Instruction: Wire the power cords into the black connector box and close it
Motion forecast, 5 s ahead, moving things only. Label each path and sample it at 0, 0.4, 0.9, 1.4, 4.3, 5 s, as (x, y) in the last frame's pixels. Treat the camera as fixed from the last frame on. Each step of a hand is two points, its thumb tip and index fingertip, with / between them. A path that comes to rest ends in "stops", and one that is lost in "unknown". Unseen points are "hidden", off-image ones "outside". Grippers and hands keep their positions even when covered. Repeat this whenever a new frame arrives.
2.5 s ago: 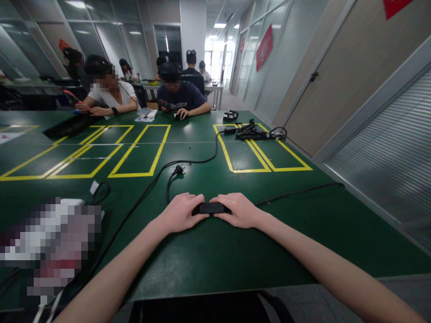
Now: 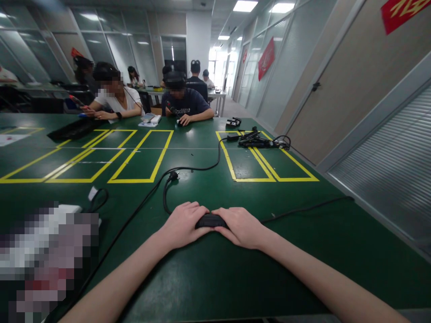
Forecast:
black connector box base: (211, 223) (213, 226) (216, 230) (259, 181) (264, 179) (214, 246)
black connector box lid: (211, 219) (213, 222) (217, 227) (261, 179) hidden hidden
black power cords with circuit board: (211, 222) (214, 224) (218, 229) (262, 180) (272, 179) (212, 228)
left hand: (211, 227)/(208, 218) (213, 230)/(211, 218) (213, 234)/(211, 225) (209, 226)/(209, 201) (216, 245)/(214, 229) (210, 244)/(214, 221)
right hand: (213, 228)/(210, 217) (212, 232)/(210, 219) (216, 243)/(218, 227) (265, 178)/(263, 184) (264, 182)/(268, 180) (213, 232)/(210, 227)

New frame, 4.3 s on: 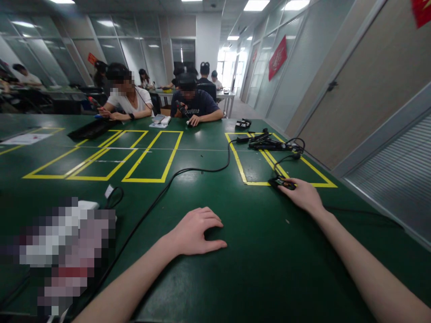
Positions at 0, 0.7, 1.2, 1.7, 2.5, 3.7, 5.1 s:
black connector box base: (277, 183) (230, 249) (228, 245) (228, 245) (228, 245) (228, 245) (220, 221)
black power cords with circuit board: (286, 183) (224, 230) (224, 226) (222, 223) (219, 216) (219, 209) (219, 218)
left hand: (227, 248)/(225, 231) (221, 246)/(225, 223) (220, 242)/(223, 217) (217, 228)/(221, 216) (208, 214)/(214, 210) (206, 209)/(211, 208) (203, 218)/(206, 222)
right hand: (276, 185)/(280, 184) (225, 234)/(221, 229) (226, 234)/(217, 219) (227, 231)/(221, 218) (227, 220)/(218, 210) (241, 210)/(239, 212) (234, 218)/(232, 219)

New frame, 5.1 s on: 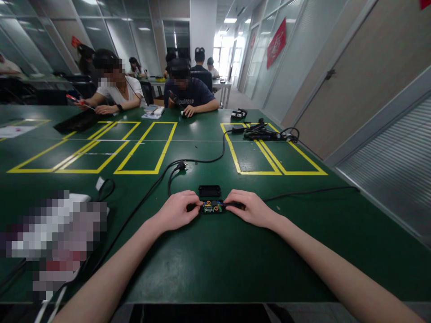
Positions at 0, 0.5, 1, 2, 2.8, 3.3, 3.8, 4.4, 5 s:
black connector box lid: (209, 191) (209, 191) (210, 192) (213, 195) (213, 205) (214, 206) (215, 207) stops
left hand: (197, 207)/(199, 211) (197, 207)/(199, 211) (206, 216)/(208, 199) (205, 215)/(213, 186) (206, 216)/(211, 202) (206, 215)/(212, 203) (211, 214)/(210, 207) (215, 216)/(213, 207) (214, 217)/(215, 206)
right hand: (227, 207)/(225, 207) (227, 207)/(227, 213) (220, 201)/(215, 198) (222, 200)/(217, 190) (221, 202)/(220, 202) (222, 214)/(217, 205) (218, 214)/(214, 205) stops

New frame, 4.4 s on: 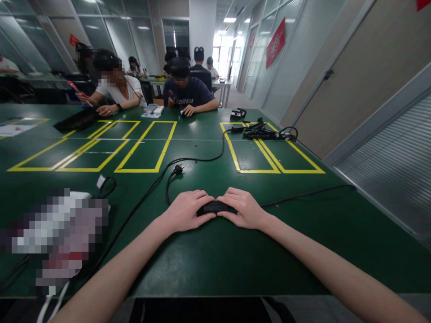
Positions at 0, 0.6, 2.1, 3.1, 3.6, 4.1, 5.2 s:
black connector box base: (216, 210) (216, 210) (218, 209) (254, 164) (285, 164) (294, 166) (288, 169)
black connector box lid: (216, 206) (216, 207) (218, 205) (255, 163) (285, 161) (294, 164) (294, 163)
black power cords with circuit board: (216, 208) (216, 208) (218, 207) (255, 163) (285, 163) (294, 165) (289, 168)
left hand: (215, 214)/(212, 204) (214, 214)/(215, 204) (213, 212)/(217, 200) (211, 204)/(220, 190) (214, 215)/(220, 209) (214, 217)/(219, 213) (214, 219)/(218, 215)
right hand: (217, 212)/(214, 205) (218, 212)/(214, 205) (220, 210)/(216, 203) (258, 169)/(262, 170) (280, 167)/(287, 164) (288, 169)/(295, 166) (299, 164)/(300, 163)

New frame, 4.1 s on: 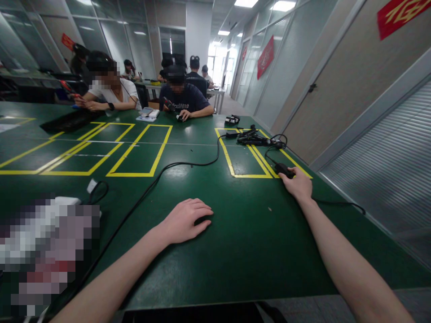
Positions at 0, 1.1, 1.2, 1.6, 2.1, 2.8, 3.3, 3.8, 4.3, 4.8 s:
black connector box base: (285, 171) (280, 175) (279, 174) (280, 174) (272, 176) (211, 225) stops
black connector box lid: (285, 170) (285, 168) (286, 169) (292, 170) hidden hidden (208, 206) (208, 204) (208, 199) (207, 198)
black power cords with circuit board: (285, 170) (280, 173) (280, 173) (285, 171) (280, 175) (212, 218) (211, 221) (209, 218) (209, 214) (207, 211)
left hand: (210, 222)/(214, 217) (210, 223)/(214, 220) (210, 223)/(214, 220) (210, 224)/(214, 220) (210, 224)/(214, 221) (211, 235)/(215, 206) (208, 233)/(210, 216) (209, 228)/(211, 209) (203, 215)/(203, 211) (201, 211)/(205, 204)
right hand: (279, 174)/(285, 172) (289, 170)/(290, 169) (291, 170)/(290, 170) (281, 173)/(293, 162) (273, 178)/(276, 174) (213, 225)/(208, 213) (212, 230)/(206, 219) (212, 227)/(206, 212) (212, 221)/(207, 208) (212, 219)/(206, 204)

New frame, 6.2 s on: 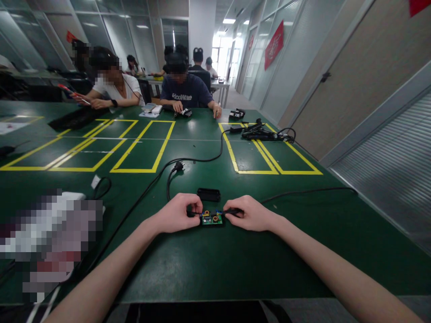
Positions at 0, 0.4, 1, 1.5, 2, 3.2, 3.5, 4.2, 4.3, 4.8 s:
black connector box base: (212, 223) (212, 223) (209, 213) stops
black connector box lid: (209, 195) (209, 195) (209, 195) (209, 195) (210, 195) (210, 197) (210, 199) (211, 205) (211, 205) (210, 209)
black power cords with circuit board: (212, 218) (212, 214) (209, 209) (209, 210) stops
left hand: (197, 218)/(198, 218) (198, 214)/(201, 211) (197, 208)/(198, 207) (196, 209)/(199, 210) (200, 208)/(206, 206) (200, 207)/(207, 192) (200, 207)/(207, 196) (200, 208)/(206, 203) (200, 208)/(207, 204) (200, 222)/(206, 206)
right hand: (226, 217)/(225, 219) (225, 212)/(223, 215) (224, 210)/(218, 207) (224, 210)/(219, 208) (221, 201)/(216, 197) (219, 202)/(220, 195) (220, 204)/(218, 197) (224, 206)/(218, 204) (224, 207)/(218, 205) (225, 209)/(219, 208)

